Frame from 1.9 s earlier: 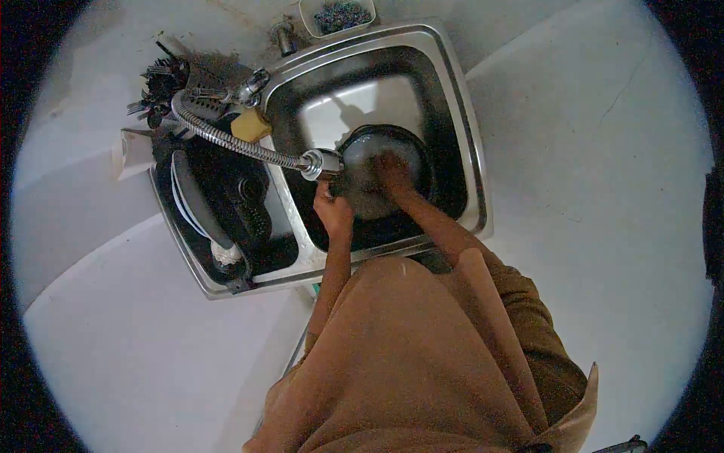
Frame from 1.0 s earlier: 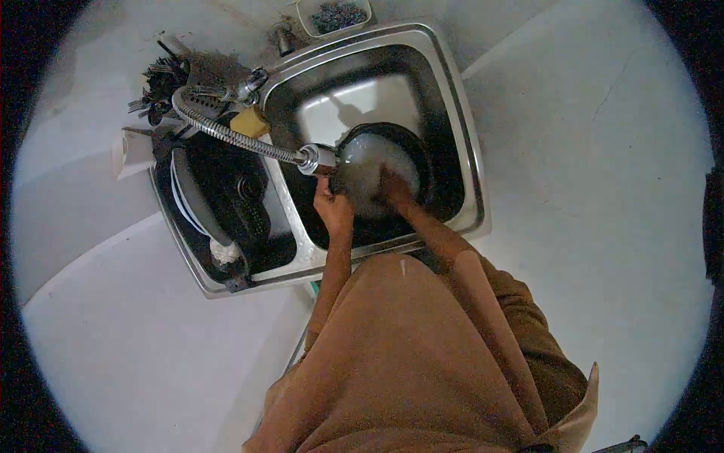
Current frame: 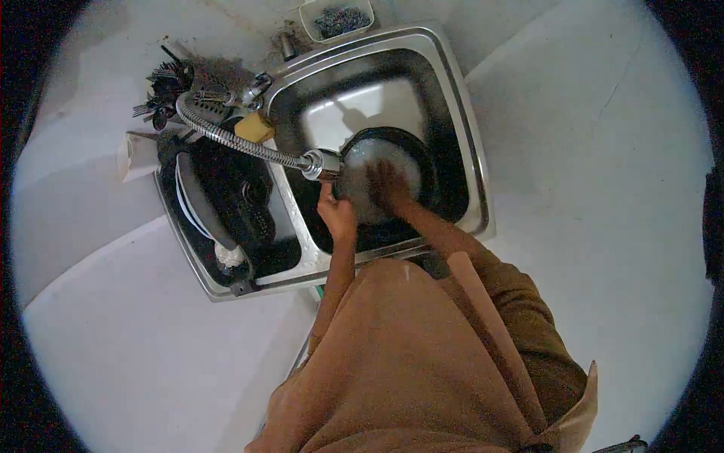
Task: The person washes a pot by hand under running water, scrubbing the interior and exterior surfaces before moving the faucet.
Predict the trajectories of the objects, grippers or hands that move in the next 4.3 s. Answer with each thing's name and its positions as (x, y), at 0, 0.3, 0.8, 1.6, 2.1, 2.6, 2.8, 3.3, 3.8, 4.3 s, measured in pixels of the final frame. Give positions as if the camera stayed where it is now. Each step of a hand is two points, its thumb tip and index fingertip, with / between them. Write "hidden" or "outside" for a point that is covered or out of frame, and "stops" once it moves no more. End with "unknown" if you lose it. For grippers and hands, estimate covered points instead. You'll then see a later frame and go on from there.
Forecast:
right hand: (373, 188)/(370, 167) (373, 187)/(369, 172) (379, 203)/(359, 187) (383, 183)/(381, 175) (382, 196)/(386, 167) (375, 176)/(380, 155) (377, 200)/(385, 169) (382, 182)/(388, 168) (381, 213)/(372, 200) (382, 194)/(376, 167)

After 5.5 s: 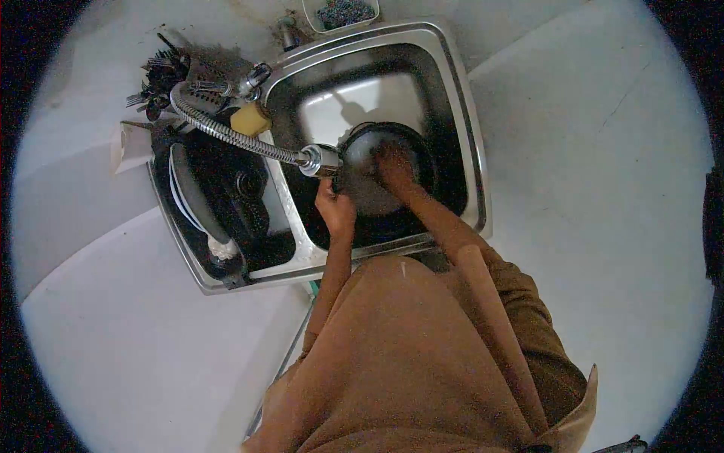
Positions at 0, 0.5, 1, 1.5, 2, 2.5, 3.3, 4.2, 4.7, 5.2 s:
left hand: (341, 188)/(339, 174) (343, 189)/(341, 170) (344, 190)/(342, 174) (340, 190)/(339, 173) (342, 194)/(340, 174) (342, 193)/(340, 170) (340, 194)/(337, 172) (335, 202)/(322, 169) (332, 197)/(323, 171) (344, 194)/(327, 178)
right hand: (378, 168)/(377, 149) (384, 188)/(383, 179) (382, 186)/(383, 169) (380, 164)/(381, 149) (379, 181)/(385, 176) (379, 192)/(375, 168) (385, 185)/(394, 178) (381, 185)/(370, 162) (427, 156)/(432, 146) (433, 148)/(417, 142)

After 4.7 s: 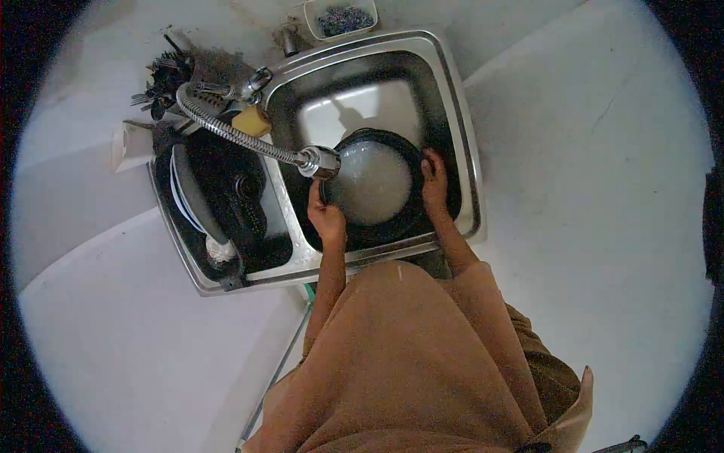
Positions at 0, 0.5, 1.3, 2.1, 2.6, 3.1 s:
left hand: (330, 199)/(321, 174) (341, 196)/(325, 180) (360, 200)/(341, 183) (365, 219)/(352, 180) (373, 217)/(361, 177) (381, 217)/(374, 175)
right hand: (422, 160)/(428, 150) (428, 153)/(413, 147) (419, 154)/(405, 147) (422, 157)/(405, 147) (418, 161)/(407, 157) (419, 161)/(406, 159)

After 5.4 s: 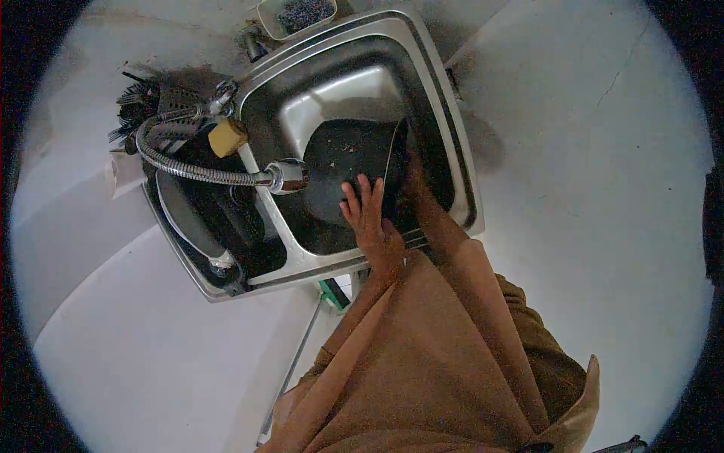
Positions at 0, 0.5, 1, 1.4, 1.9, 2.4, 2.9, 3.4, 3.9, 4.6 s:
black pot with rice: hidden (355, 171) (352, 169) (343, 176) (329, 183) (331, 184) (334, 193) stops

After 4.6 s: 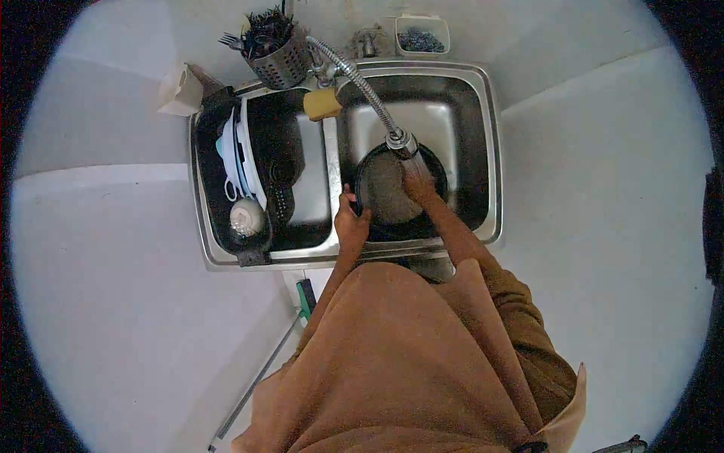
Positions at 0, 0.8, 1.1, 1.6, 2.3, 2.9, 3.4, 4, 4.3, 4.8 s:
right hand: (404, 176)/(403, 164) (418, 172)/(424, 167) (431, 173)/(435, 172) (438, 180)/(444, 176) (438, 180)/(445, 177) (440, 179)/(445, 176) (440, 178)/(444, 177) stops

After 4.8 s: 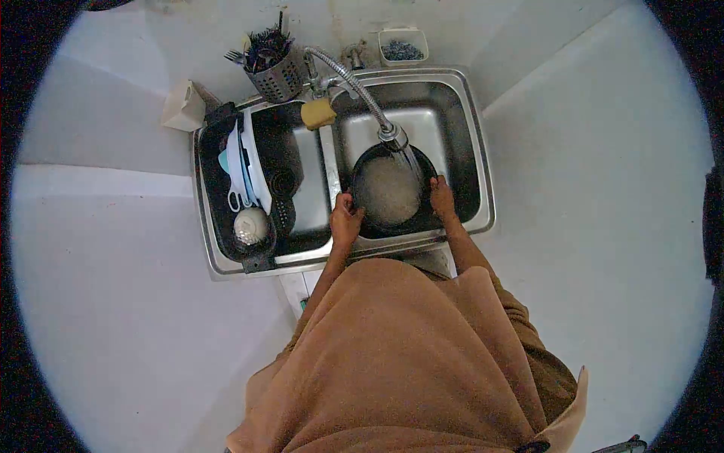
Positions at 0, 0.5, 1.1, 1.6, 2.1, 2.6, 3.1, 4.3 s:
right hand: (431, 176)/(435, 180) (431, 176)/(436, 177) (389, 101)/(386, 104) (356, 81)/(353, 100) (359, 57)/(348, 78) (386, 195)/(377, 172) (392, 206)/(387, 197) (390, 197)/(384, 177)

